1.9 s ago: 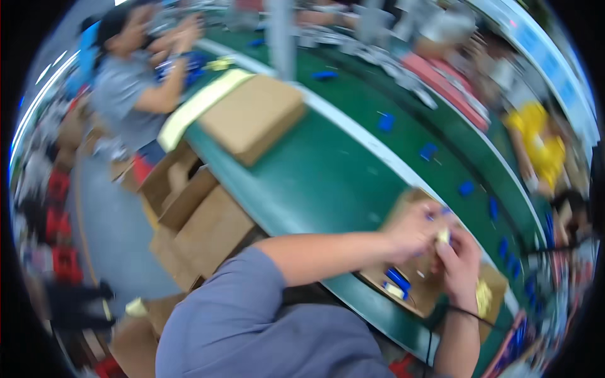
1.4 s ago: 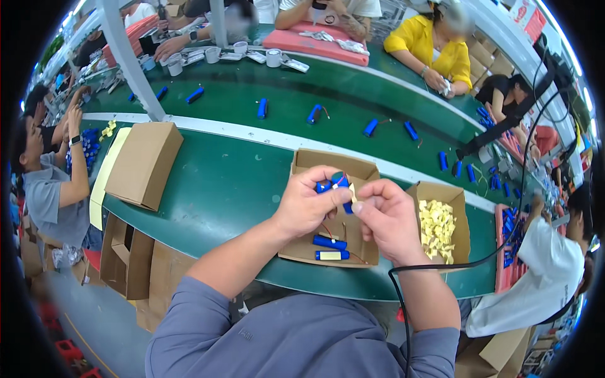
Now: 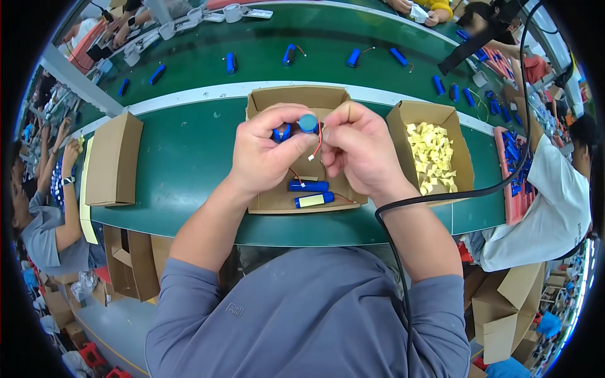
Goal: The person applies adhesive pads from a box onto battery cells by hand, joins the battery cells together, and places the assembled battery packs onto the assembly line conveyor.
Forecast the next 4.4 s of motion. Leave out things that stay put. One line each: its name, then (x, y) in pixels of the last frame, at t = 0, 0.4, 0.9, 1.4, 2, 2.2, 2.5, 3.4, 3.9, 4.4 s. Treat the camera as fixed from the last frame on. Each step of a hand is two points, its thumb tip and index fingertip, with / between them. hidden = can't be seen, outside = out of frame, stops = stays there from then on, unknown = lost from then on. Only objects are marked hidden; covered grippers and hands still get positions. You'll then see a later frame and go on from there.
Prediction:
blue battery cell with wire: (308, 125) (296, 135) (284, 127) (279, 120) (311, 116) (352, 65) (416, 74) stops
blue battery cell with wire: (282, 133) (278, 142) (279, 137) (279, 153) (283, 155) (279, 141) (273, 134) (313, 138) stops
left hand: (308, 139)/(310, 118) (302, 147)/(305, 129) (293, 136)/(295, 120) (272, 115)/(279, 103) (295, 111)/(300, 100) (279, 101)/(288, 95) (265, 104)/(278, 94) (319, 153)/(321, 131) (320, 158)/(318, 138) (321, 154)/(316, 134)
right hand: (325, 130)/(329, 125) (316, 142)/(321, 136) (314, 132)/(315, 132) (445, 143)/(444, 134) (326, 128)/(328, 99) (355, 78)/(367, 55) (289, 141)/(296, 115) (330, 147)/(333, 135) (329, 149)/(333, 140) (330, 141)/(332, 133)

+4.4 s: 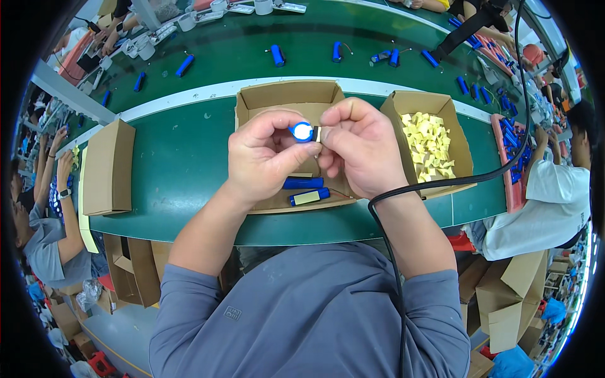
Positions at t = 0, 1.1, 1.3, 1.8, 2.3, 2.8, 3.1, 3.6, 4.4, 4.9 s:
blue battery cell with wire: (303, 132) (306, 140) (305, 141) (307, 122) (337, 51) (384, 59) stops
blue battery cell with wire: (289, 128) (289, 128) (289, 128) (289, 128) (289, 128) (273, 103) (275, 109) (296, 125) (309, 128) (308, 129)
left hand: (313, 147)/(307, 126) (316, 149)/(308, 128) (317, 151)/(310, 130) (294, 124)/(297, 99) (200, 86)/(221, 73) (236, 94)/(235, 82) (270, 107)/(276, 89) (299, 135)/(304, 110) (311, 142)/(320, 117) (311, 143)/(314, 115)
right hand: (322, 132)/(324, 124) (325, 137)/(326, 120) (330, 136)/(326, 122) (412, 128)/(416, 109) (329, 67)/(336, 47) (274, 116)/(278, 100) (278, 124)/(288, 109) (309, 127)/(314, 124) (322, 134)/(324, 118) (342, 133)/(342, 114)

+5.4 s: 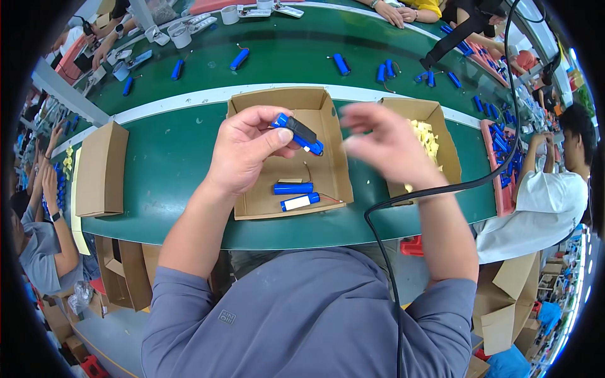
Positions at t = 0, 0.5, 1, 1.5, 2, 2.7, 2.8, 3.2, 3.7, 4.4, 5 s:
blue battery cell with wire: (299, 134) (335, 65) stops
blue battery cell with wire: (293, 188) (293, 188) (279, 164) (256, 102) (275, 115) (254, 145) (275, 140) (292, 140) (297, 148) (293, 146) (299, 151)
blue battery cell with wire: (300, 201) (300, 201) (284, 174) (261, 127) (254, 151) (266, 149) (267, 149) (276, 148) (281, 157) (276, 153) hidden
left hand: (285, 130)/(290, 113) (236, 90)/(243, 84) (245, 100)/(252, 96) (247, 105)/(258, 98) (253, 109)/(261, 100) (257, 154)/(268, 130) (277, 152)/(286, 129) (297, 148)/(303, 131) (300, 154)/(306, 135) stops
right hand: (356, 140)/(352, 115) (306, 160)/(300, 137) (302, 178)/(297, 164) (262, 131)/(268, 96) (279, 134)/(283, 107) (281, 142)/(287, 139) (296, 140)/(301, 138) (310, 136)/(316, 136) (312, 144)/(314, 143) (311, 141)/(313, 142) (312, 146)/(312, 150)

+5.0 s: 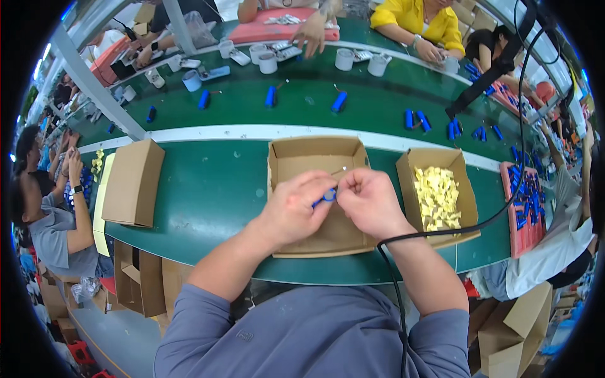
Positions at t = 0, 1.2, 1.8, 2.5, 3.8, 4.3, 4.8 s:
blue battery cell with wire: (329, 196) (342, 144) (418, 125) stops
blue battery cell with wire: hidden (288, 196) (302, 164) (327, 189) (333, 204) (337, 201) (321, 183)
left hand: (325, 198)/(335, 183) (301, 157)/(309, 147) (281, 152)/(289, 138) (329, 199)/(339, 181) (332, 212)/(347, 195) (335, 206)/(347, 190) (314, 185)/(320, 162)
right hand: (340, 191)/(340, 194) (344, 154)/(349, 126) (305, 186)/(310, 175) (343, 193)/(349, 188) (353, 211)/(353, 197) (366, 195)/(364, 184) (466, 195)/(464, 191)

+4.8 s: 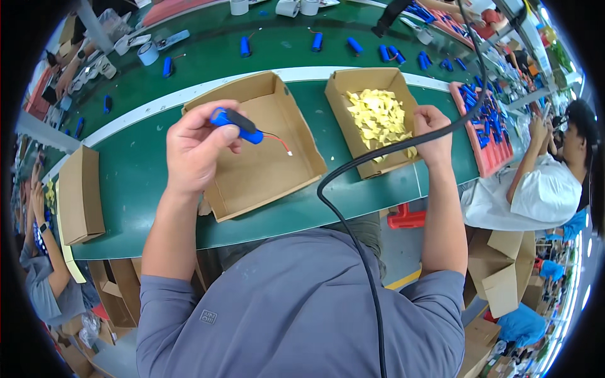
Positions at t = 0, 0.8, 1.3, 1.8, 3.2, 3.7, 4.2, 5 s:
blue battery cell with wire: (422, 61) (422, 61) (422, 61) (438, 47) hidden hidden hidden hidden
blue battery cell with wire: (384, 53) (384, 53) (384, 53) (384, 53) (389, 30) (384, 30) (411, 8) hidden
blue battery cell with wire: (354, 44) (354, 44) (354, 44) (354, 44) (373, 20) hidden hidden hidden
blue battery cell with wire: (237, 126) (290, 51) (317, 46) (328, 50) hidden hidden hidden (330, 25)
left hand: (229, 129)/(232, 104) (293, 44)/(289, 43) (327, 34)/(319, 39) (336, 45)/(327, 45) (348, 39)/(345, 46) (346, 37)/(345, 44) (364, 12)/(367, 31) (332, 13)/(336, 20)
right hand: (419, 115)/(416, 112) (411, 178)/(411, 172) (442, 100)/(446, 90) (416, 61)/(421, 58) (358, 51)/(356, 52) (351, 52)/(346, 52) (373, 24)/(362, 26) (471, 11)/(464, 7)

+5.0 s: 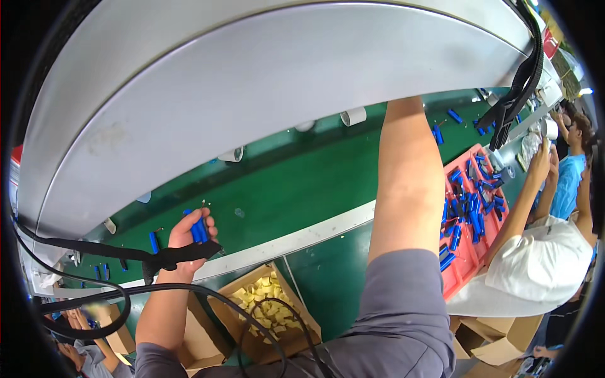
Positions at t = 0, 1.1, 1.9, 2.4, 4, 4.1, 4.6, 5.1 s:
blue battery cell with wire: (199, 230) (270, 212) (286, 221) (291, 222) stops
blue battery cell with wire: (192, 222) (302, 216) (318, 234) (322, 233) (319, 233) (319, 233) (323, 231) (325, 237)
black foam adhesive pad: hidden (310, 208) (344, 222) (328, 229) (322, 231) (322, 232) (320, 233) hidden
left hand: (199, 209)/(207, 211) (281, 196)/(293, 194) (308, 220)/(314, 210) (312, 219)/(314, 214) (309, 214)/(317, 219) (309, 214)/(315, 220) (311, 214)/(314, 218) (314, 227)/(317, 220)
right hand: (415, 43)/(402, 41) (313, 223)/(312, 207) (352, 230)/(351, 220) (337, 244)/(343, 237) (328, 246)/(331, 244) (326, 248)/(327, 244) (321, 249)/(325, 244) (327, 241)/(340, 236)

